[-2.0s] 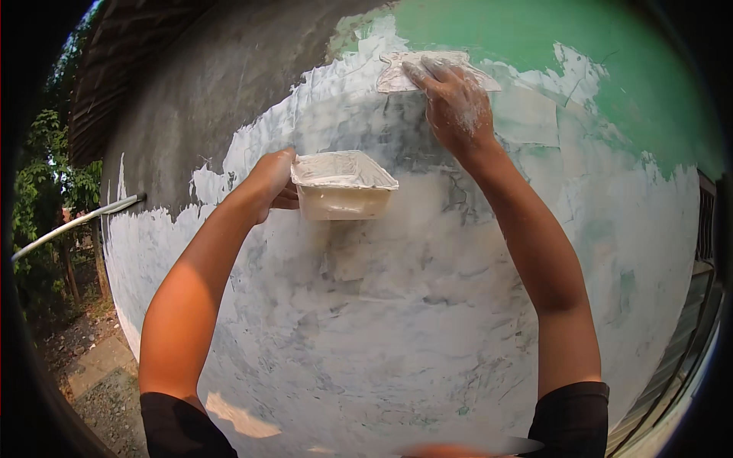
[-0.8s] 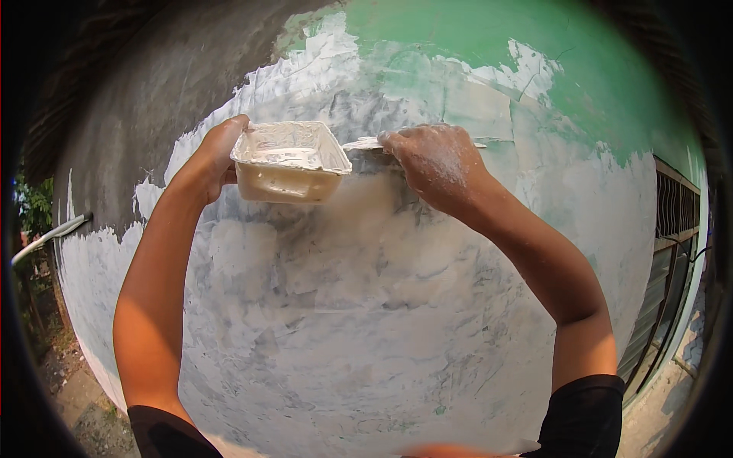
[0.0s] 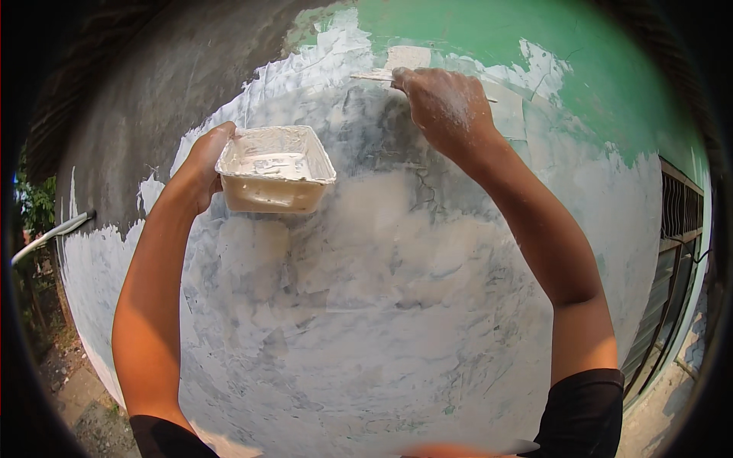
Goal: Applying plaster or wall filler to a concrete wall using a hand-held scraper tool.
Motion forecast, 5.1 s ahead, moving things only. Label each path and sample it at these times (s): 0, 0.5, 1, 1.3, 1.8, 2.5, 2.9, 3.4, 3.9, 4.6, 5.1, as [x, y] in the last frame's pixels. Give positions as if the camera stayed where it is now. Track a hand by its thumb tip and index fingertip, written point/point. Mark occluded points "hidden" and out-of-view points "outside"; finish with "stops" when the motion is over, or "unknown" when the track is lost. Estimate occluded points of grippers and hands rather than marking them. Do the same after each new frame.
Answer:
white plastic plaster tub: [275, 169] [255, 165] [294, 162] [304, 165] [258, 156] [343, 113] [368, 116] [330, 114] [344, 112] [332, 111] [322, 133]
plaster-coated flat scraper: [421, 85] [395, 145] [446, 151] [484, 83] [428, 185] [454, 128] [536, 53] [481, 100] [487, 138] [455, 125] [514, 154]
left hand: [233, 127]/[248, 143] [221, 116]/[236, 130] [251, 114]/[267, 127] [260, 114]/[276, 130] [230, 108]/[252, 120] [299, 71]/[314, 86] [325, 69]/[337, 85] [289, 77]/[308, 87] [305, 72]/[326, 84] [297, 73]/[325, 86] [291, 92]/[313, 104]
right hand: [423, 90]/[406, 83] [393, 160]/[385, 154] [447, 180]/[431, 145] [483, 88]/[478, 78] [427, 190]/[414, 174] [454, 139]/[443, 123] [531, 51]/[529, 52] [482, 106]/[470, 97] [488, 152]/[479, 131] [464, 138]/[461, 138] [507, 178]/[509, 148]

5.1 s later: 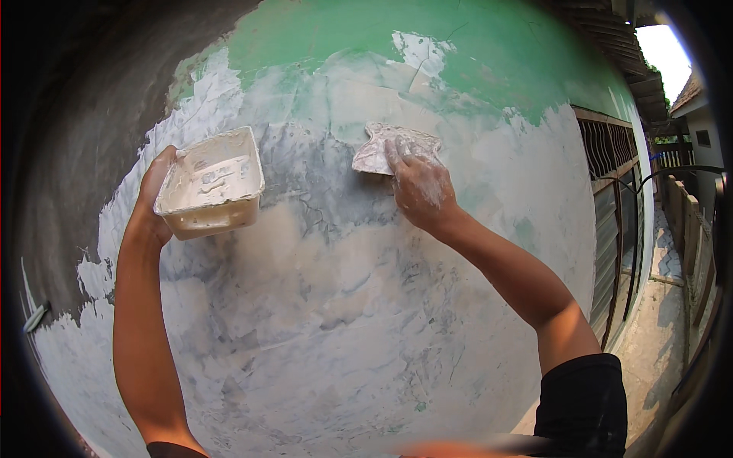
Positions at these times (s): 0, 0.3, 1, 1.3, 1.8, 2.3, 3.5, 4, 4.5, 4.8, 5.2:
white plastic plaster tub: [212, 183] [221, 175] [224, 176] [220, 180] [223, 185] [168, 166] [185, 182] [196, 190] [201, 201] [167, 216] [165, 255]
plaster-coated flat scraper: [399, 150] [397, 209] [396, 172] [376, 190] [447, 112] [346, 209] [368, 210] [377, 219] [408, 142] [342, 267] [289, 158]
left hand: [175, 152]/[198, 157] [181, 143]/[204, 148] [188, 138]/[215, 147] [180, 141]/[206, 149] [180, 138]/[201, 149] [148, 124]/[179, 132] [152, 146]/[175, 153] [165, 150]/[190, 158] [166, 161]/[186, 170] [137, 175]/[159, 183] [120, 217]/[142, 222]
right hand: [397, 175]/[391, 145] [400, 224]/[386, 201] [398, 189]/[381, 168] [376, 218]/[367, 178] [448, 127]/[442, 112] [348, 220]/[333, 202] [376, 230]/[354, 201] [384, 250]/[364, 215] [401, 154]/[397, 130] [349, 288]/[324, 265] [296, 176]/[281, 157]

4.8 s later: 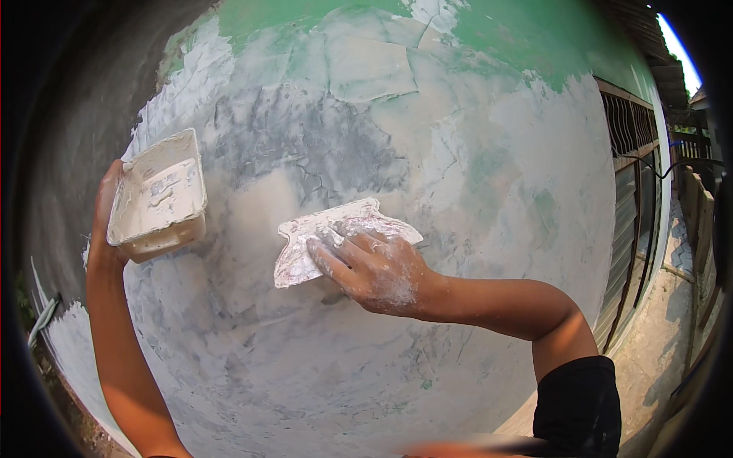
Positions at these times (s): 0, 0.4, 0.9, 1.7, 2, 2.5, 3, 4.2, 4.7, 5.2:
white plastic plaster tub: [159, 196] [160, 236] [211, 390] [233, 455] outside outside outside outside outside outside
plaster-coated flat scraper: [340, 239] [276, 124] [254, 321] [274, 431] [286, 440] [275, 442] [282, 455] outside outside outside
left hand: [127, 160]/[149, 164] [112, 204]/[136, 206] [155, 382]/[166, 377] outside/[194, 457] outside outside outside outside outside outside
right hand: [348, 262]/[320, 238] [286, 143]/[268, 124] [262, 326]/[258, 319] [297, 439]/[281, 434] [291, 448]/[278, 442] [262, 430]/[244, 431] [272, 443]/[267, 446] outside outside [243, 457]/[239, 446]

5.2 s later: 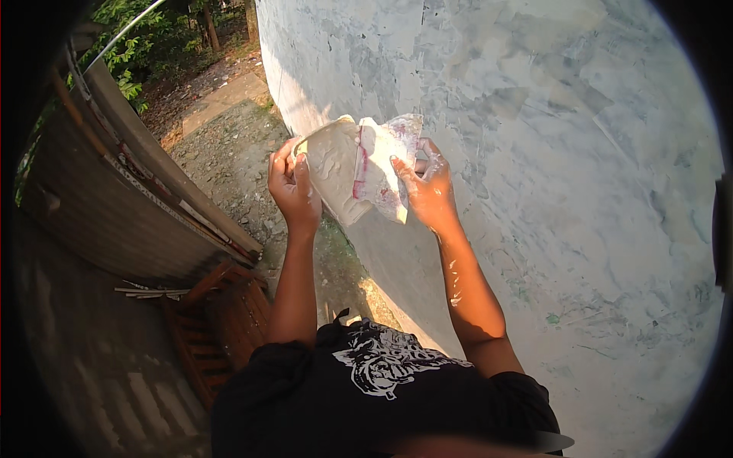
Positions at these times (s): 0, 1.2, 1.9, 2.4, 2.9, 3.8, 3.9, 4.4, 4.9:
white plastic plaster tub: [336, 171] [356, 178] [372, 157] [359, 120] [360, 160] [335, 175] [339, 178] [354, 179] [342, 179]
plaster-coated flat scraper: [386, 164] [366, 166] [427, 138] outside [457, 10] outside [453, 3] outside [416, 57]
left hand: [298, 155]/[296, 140] [321, 159]/[323, 147] [327, 131]/[337, 128] [309, 106]/[323, 109] [318, 145]/[327, 158] [292, 160]/[303, 162] [298, 162]/[309, 166] [313, 160]/[321, 171] [299, 160]/[311, 164]
right hand: [397, 159]/[406, 148] [379, 172]/[382, 158] [440, 134]/[434, 110] [430, 18]/[424, 4] [446, 59]/[439, 49] [415, 39]/[412, 28] [434, 43]/[433, 34] outside [404, 67]/[409, 69]

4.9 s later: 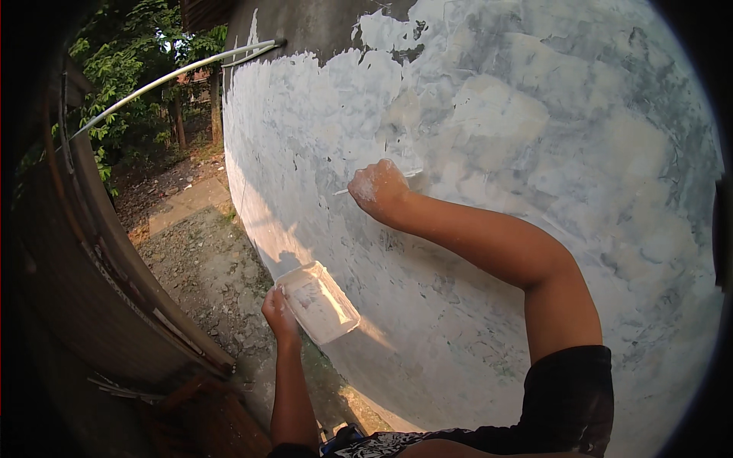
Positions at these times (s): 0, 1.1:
white plastic plaster tub: [320, 302] [313, 286]
left hand: [277, 286]/[288, 289] [272, 273]/[284, 268]
right hand: [370, 193]/[374, 194] [358, 211]/[362, 208]

